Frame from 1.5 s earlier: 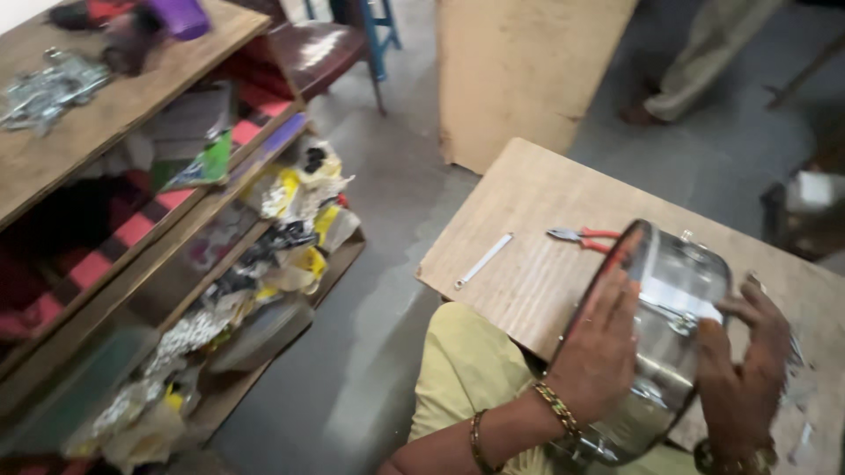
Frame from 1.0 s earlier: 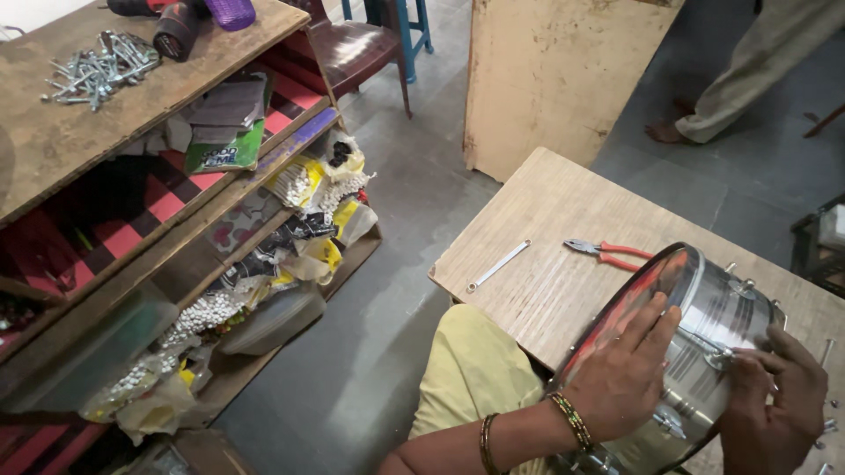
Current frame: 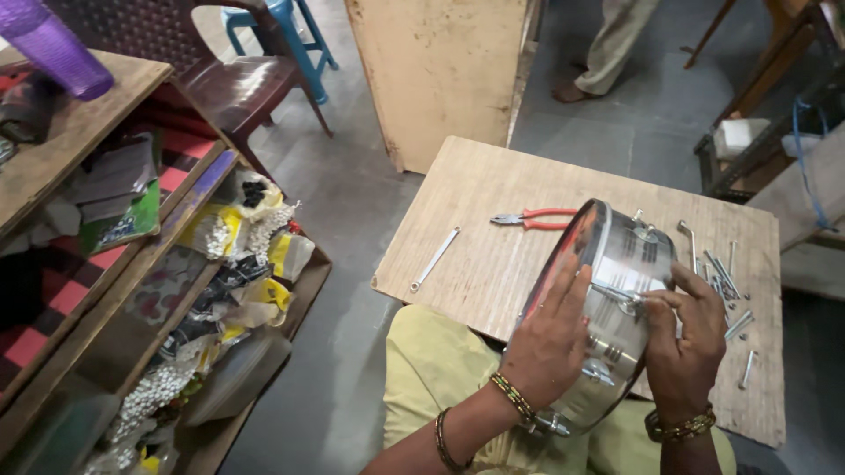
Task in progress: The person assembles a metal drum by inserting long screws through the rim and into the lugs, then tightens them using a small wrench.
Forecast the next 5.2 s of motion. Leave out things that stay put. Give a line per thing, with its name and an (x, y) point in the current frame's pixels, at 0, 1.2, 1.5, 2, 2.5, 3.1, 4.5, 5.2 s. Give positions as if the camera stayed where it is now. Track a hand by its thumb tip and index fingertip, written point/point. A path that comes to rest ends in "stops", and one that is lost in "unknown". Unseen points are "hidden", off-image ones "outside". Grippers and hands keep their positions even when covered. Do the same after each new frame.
left hand: (584, 325)/(583, 266) (580, 326)/(580, 270) (577, 327)/(579, 271) (577, 325)/(568, 265) (577, 325)/(571, 267) (574, 325)/(570, 267) (581, 315)/(569, 262) (583, 294)/(570, 243)
right hand: (650, 302)/(653, 296) (638, 312)/(646, 303) (638, 313)/(650, 300) (634, 308)/(640, 298) (634, 308)/(638, 300) (632, 311)/(639, 299) (641, 302)/(642, 293) (599, 357)/(605, 350)

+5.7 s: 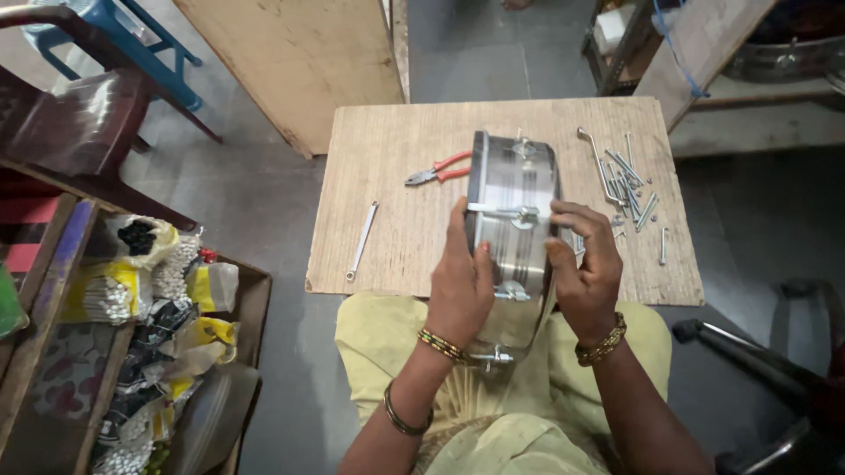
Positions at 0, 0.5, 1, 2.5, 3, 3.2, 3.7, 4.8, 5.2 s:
steel drum: (511, 244) (517, 244) (518, 245) (508, 261) (498, 262) (501, 264) (509, 275) stops
left hand: (482, 244)/(457, 196) (488, 247)/(465, 200) (501, 249)/(469, 206) (489, 262)/(461, 219) (481, 275)/(450, 232) (484, 273)/(453, 231) (486, 229)/(461, 186) (489, 257)/(453, 216) (487, 258)/(463, 215)
right hand: (549, 242)/(556, 226) (511, 310)/(523, 295) (512, 315)/(521, 302) (532, 240)/(535, 223) (531, 242)/(532, 238) (535, 240)/(532, 239) (522, 272)/(525, 264) (537, 290)/(523, 296) (504, 296)/(491, 304)

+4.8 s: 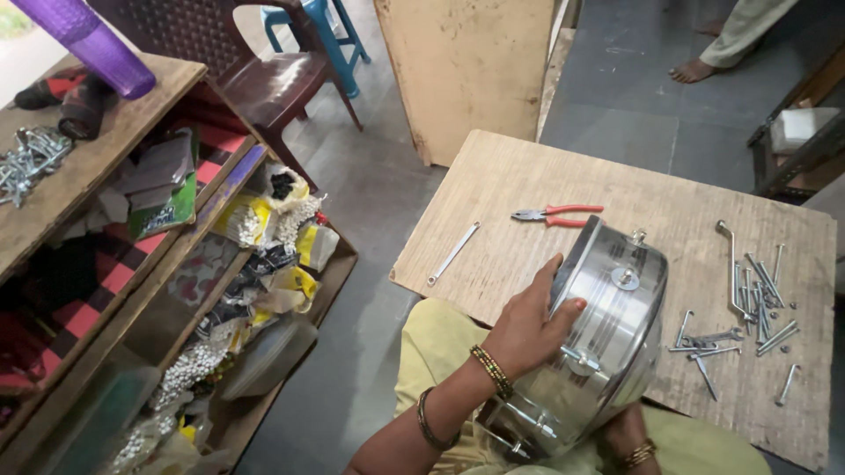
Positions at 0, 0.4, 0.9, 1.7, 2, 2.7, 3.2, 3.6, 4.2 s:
steel drum: (588, 340) (584, 335) (598, 320) (604, 280) (612, 283) stops
metal hook bolt: (705, 377) (705, 377) (705, 377) (705, 377) (724, 383) (730, 390) (734, 364) (763, 342) (722, 283)
left hand: (579, 303)/(553, 254) (576, 303)/(564, 256) (562, 329)/(551, 267) (567, 268)/(553, 237) (574, 265)/(562, 237) (575, 266)/(564, 239) (572, 268)/(561, 237) (581, 266)/(572, 232) (589, 274)/(572, 234)
right hand: (614, 362)/(597, 363) (576, 355)/(559, 357) (628, 314)/(610, 312) (724, 382)/(724, 373) (723, 400)/(732, 400) (733, 406)/(728, 401) (727, 369)/(726, 359) (746, 351)/(761, 320) (739, 282)/(762, 246)

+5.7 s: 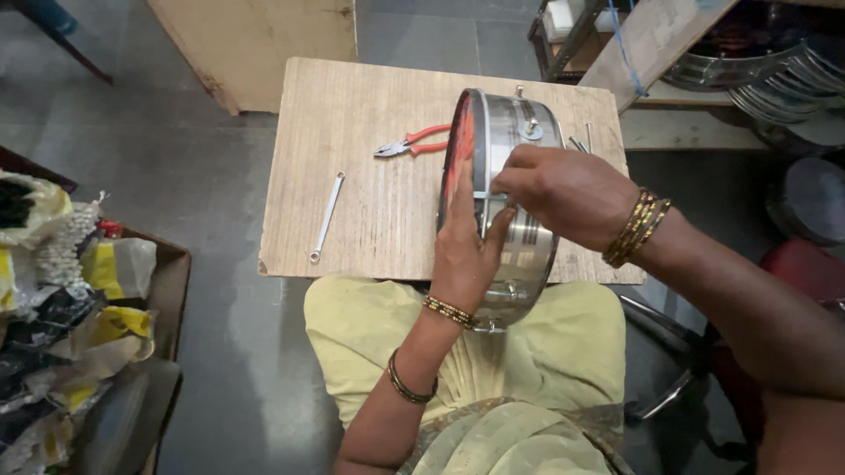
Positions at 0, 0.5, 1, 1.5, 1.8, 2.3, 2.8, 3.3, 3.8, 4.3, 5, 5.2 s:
steel drum: (502, 211) (516, 203) (516, 198) (522, 202) (521, 203) (523, 208) (521, 208) (520, 204) (522, 204) stops
metal hook bolt: (492, 195) (505, 191) (482, 197) (481, 205) (480, 203) (490, 198) (503, 208) (507, 207) stops
small metal nut: hidden hidden hidden hidden hidden (599, 215) (553, 209) (546, 208) stops
left hand: (511, 209)/(462, 158) (504, 206)/(461, 156) (490, 202)/(459, 163) (492, 207)/(460, 171) (491, 208)/(458, 172) (491, 204)/(461, 164) (493, 214)/(460, 171) stops
right hand: (511, 201)/(496, 186) (653, 188)/(658, 168) (600, 262)/(602, 257) (573, 239)/(572, 238) (577, 246)/(573, 245) (597, 220)/(602, 210) (552, 219)/(557, 197) (548, 214)/(549, 197) (551, 209)/(552, 203) (548, 219)/(554, 204) (550, 226)/(557, 208) (551, 212)/(549, 203)

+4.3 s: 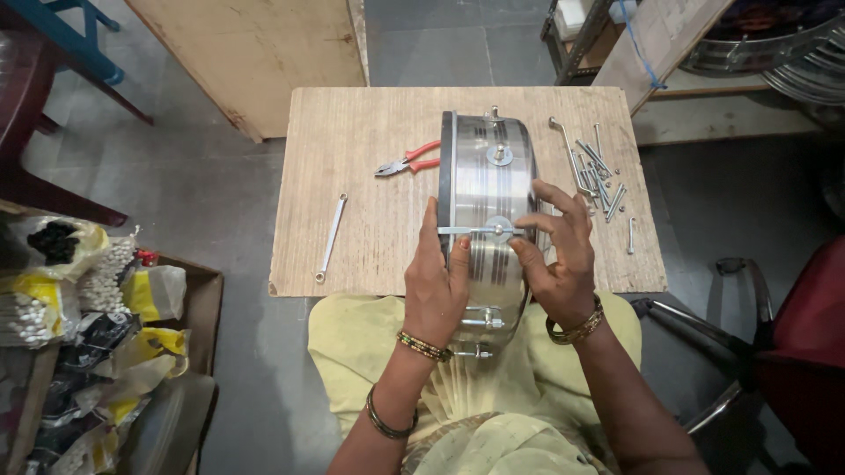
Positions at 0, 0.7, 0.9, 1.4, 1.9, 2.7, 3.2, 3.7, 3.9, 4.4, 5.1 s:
small metal nut: (518, 231) (518, 236) (515, 232) (515, 235) (512, 235) (509, 240) (507, 239) (507, 239) (508, 237) (508, 238) (504, 242)
right hand: (515, 240)/(521, 224) (516, 247)/(523, 229) (520, 232)/(517, 223) (514, 247)/(516, 229) (519, 230)/(518, 212) (522, 218)/(568, 156) (510, 239)/(566, 171) (508, 248)/(510, 232) (508, 243)/(512, 227) (511, 245)/(514, 233) (503, 249)/(510, 235)

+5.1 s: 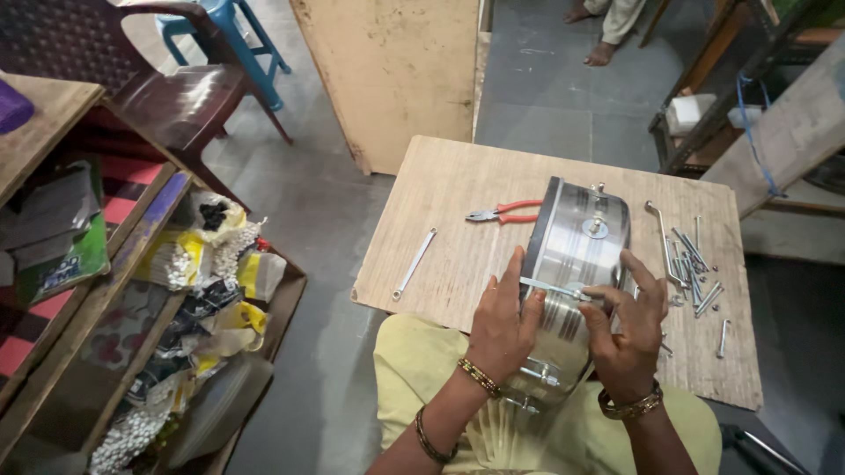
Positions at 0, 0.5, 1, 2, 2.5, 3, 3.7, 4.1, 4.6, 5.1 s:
steel drum: (570, 290) (568, 291) (567, 289) (580, 288) (580, 288) (586, 295) (585, 301) (580, 304) (586, 303) (576, 307)
metal hook bolt: (553, 289) (551, 288) (550, 287) (574, 273) (570, 271) (577, 287) (577, 297) (568, 310) (553, 337) (514, 348)
small metal nut: (584, 297) (582, 296) (581, 293) (604, 282) (600, 279) (597, 292) (596, 303) (590, 317) hidden hidden
left hand: (539, 294)/(514, 248) (539, 295)/(515, 249) (538, 294)/(514, 248) (541, 316)/(536, 254) (544, 271)/(525, 222) (561, 278)/(541, 229) (561, 289)/(541, 237) (552, 301)/(534, 249) (559, 283)/(537, 244) (534, 276)/(531, 258)
right hand: (581, 303)/(591, 292) (585, 299)/(589, 291) (582, 297)/(587, 289) (602, 287)/(609, 274) (602, 283)/(607, 275) (595, 296)/(602, 287) (599, 303)/(604, 297) (588, 319)/(597, 310) (562, 353)/(570, 339) (725, 339)/(727, 330)

